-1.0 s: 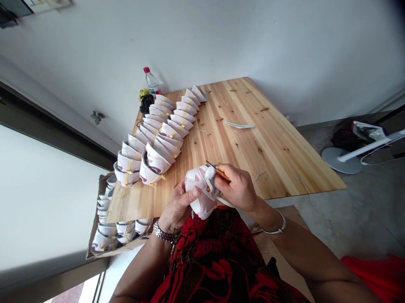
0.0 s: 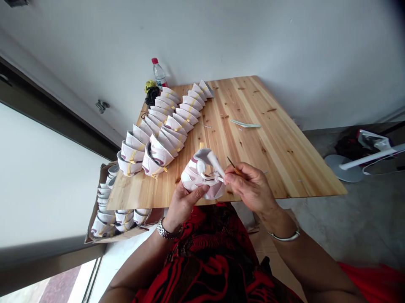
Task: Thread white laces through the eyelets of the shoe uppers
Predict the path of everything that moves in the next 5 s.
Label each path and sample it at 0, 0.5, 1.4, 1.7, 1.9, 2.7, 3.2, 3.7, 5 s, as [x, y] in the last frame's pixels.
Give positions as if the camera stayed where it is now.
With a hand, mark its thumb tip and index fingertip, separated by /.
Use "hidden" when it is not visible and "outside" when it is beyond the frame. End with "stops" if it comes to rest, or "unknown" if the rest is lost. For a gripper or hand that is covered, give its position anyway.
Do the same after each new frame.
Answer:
white and pink shoe upper: [202, 176] [198, 177] [195, 175] [195, 175] [195, 175] [193, 172] [197, 165] [196, 182] [194, 180]
wooden-handled lacing hook: [237, 170] [226, 181] [210, 183] [209, 184] [208, 183] [205, 180] [206, 174] [215, 173] [209, 183]
white shoelace: [215, 179] [208, 181] [205, 180] [204, 181] [204, 181] [203, 182] [205, 177] [206, 188] [199, 179]
left hand: [210, 186]/[209, 177] [201, 183]/[201, 179] [198, 182]/[199, 182] [200, 183]/[200, 183] [199, 183]/[200, 182] [198, 183]/[199, 191] [195, 171]/[193, 179] [195, 178]/[197, 171] [199, 187]/[197, 183]
right hand: [223, 176]/[221, 177] [217, 182]/[220, 189] [219, 190]/[210, 183] [214, 192]/[208, 190] [213, 190]/[207, 189] [210, 183]/[205, 188] [215, 177]/[208, 178] [208, 173]/[207, 174] [203, 186]/[206, 190]

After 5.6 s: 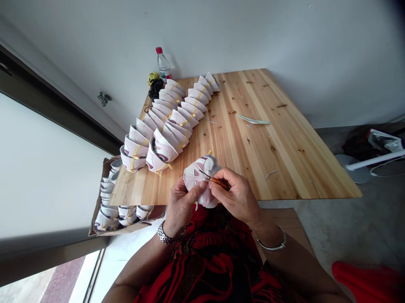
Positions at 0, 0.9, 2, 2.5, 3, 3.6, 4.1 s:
white and pink shoe upper: [201, 177] [200, 175] [197, 167] [201, 163] [206, 182] [209, 185] [206, 180]
wooden-handled lacing hook: [216, 180] [213, 185] [220, 178] [210, 172] [223, 173] [229, 177] [233, 179]
white shoelace: [206, 175] [208, 179] [208, 179] [207, 173] [217, 184] [219, 192] [216, 179]
left hand: [205, 183]/[203, 179] [201, 182]/[200, 175] [203, 178]/[203, 186] [198, 165]/[198, 173] [207, 178]/[207, 168] [211, 183]/[210, 177] [205, 179]/[204, 172]
right hand: [211, 183]/[215, 188] [219, 189]/[211, 186] [213, 179]/[212, 184] [218, 175]/[210, 174] [212, 178]/[206, 174] [224, 175]/[227, 180] [222, 179]/[225, 171]

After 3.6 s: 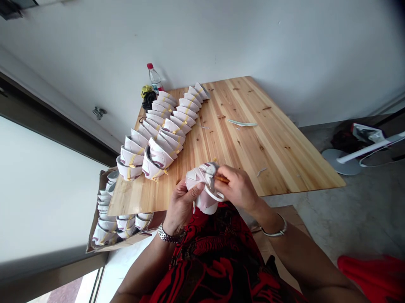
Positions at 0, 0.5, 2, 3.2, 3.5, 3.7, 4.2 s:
white and pink shoe upper: [202, 186] [200, 182] [197, 180] [198, 186] [212, 192] [208, 179] [203, 179]
wooden-handled lacing hook: [221, 178] [224, 178] [212, 182] [219, 164] [225, 167] [227, 176] [225, 184]
white shoelace: [213, 193] [208, 180] [202, 179] [213, 176] [219, 189] [213, 182] [210, 176]
left hand: [203, 184]/[203, 179] [197, 181]/[197, 175] [197, 184]/[196, 176] [209, 208]/[202, 189] [195, 189]/[206, 193] [211, 192]/[212, 186] [209, 192]/[208, 185]
right hand: [216, 176]/[220, 181] [214, 180]/[216, 173] [204, 185]/[209, 193] [215, 170]/[214, 173] [215, 177]/[211, 169] [217, 175]/[210, 169] [217, 185]/[219, 188]

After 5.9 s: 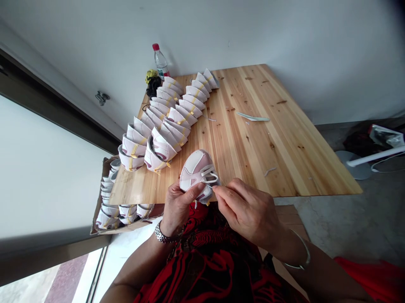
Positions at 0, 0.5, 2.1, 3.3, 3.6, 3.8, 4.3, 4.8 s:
white and pink shoe upper: [197, 175] [199, 174] [202, 188] [208, 171] [208, 175] stops
wooden-handled lacing hook: [213, 187] [212, 184] [221, 203] hidden hidden hidden hidden hidden
left hand: [203, 184]/[202, 178] [202, 188]/[206, 188] [209, 197]/[206, 187] [199, 184]/[207, 181] [195, 181]/[202, 175] [206, 179]/[204, 173] [205, 172]/[205, 172] [205, 170]/[204, 170]
right hand: [220, 193]/[214, 192] [221, 188]/[216, 194] [212, 203]/[219, 209] [206, 172]/[204, 172] [215, 189]/[221, 190] [215, 177]/[216, 178] [210, 171]/[208, 170] [209, 170]/[211, 171]

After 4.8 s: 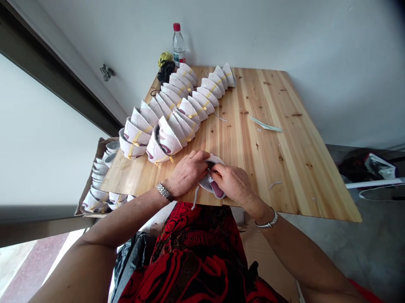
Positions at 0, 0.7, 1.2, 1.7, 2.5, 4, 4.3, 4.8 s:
left hand: [209, 171]/[207, 171] [206, 164]/[206, 167] [207, 162]/[206, 165] [209, 160]/[207, 163] [211, 168]/[206, 167] [225, 163]/[224, 164] stops
right hand: [213, 171]/[213, 173] [212, 172]/[212, 175] [215, 177]/[209, 171] [217, 176]/[216, 175] [225, 174]/[220, 173] [229, 177]/[220, 168] stops

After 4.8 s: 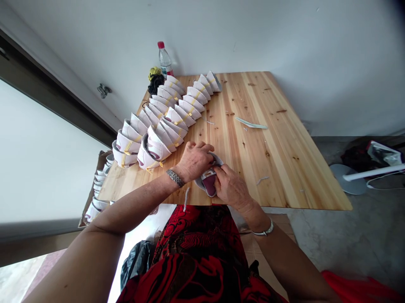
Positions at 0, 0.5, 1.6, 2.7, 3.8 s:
white and pink shoe upper: [209, 175] [209, 174] [209, 171] [208, 165] [210, 177]
wooden-handled lacing hook: hidden hidden hidden [230, 166] [239, 149]
left hand: [213, 163]/[211, 164] [206, 159]/[206, 162] [206, 157]/[206, 159] [198, 190]/[209, 159] [197, 182]/[206, 176]
right hand: [217, 177]/[212, 170] [216, 178]/[209, 165] [215, 167]/[212, 165] [219, 172]/[215, 161] [221, 177]/[215, 163]

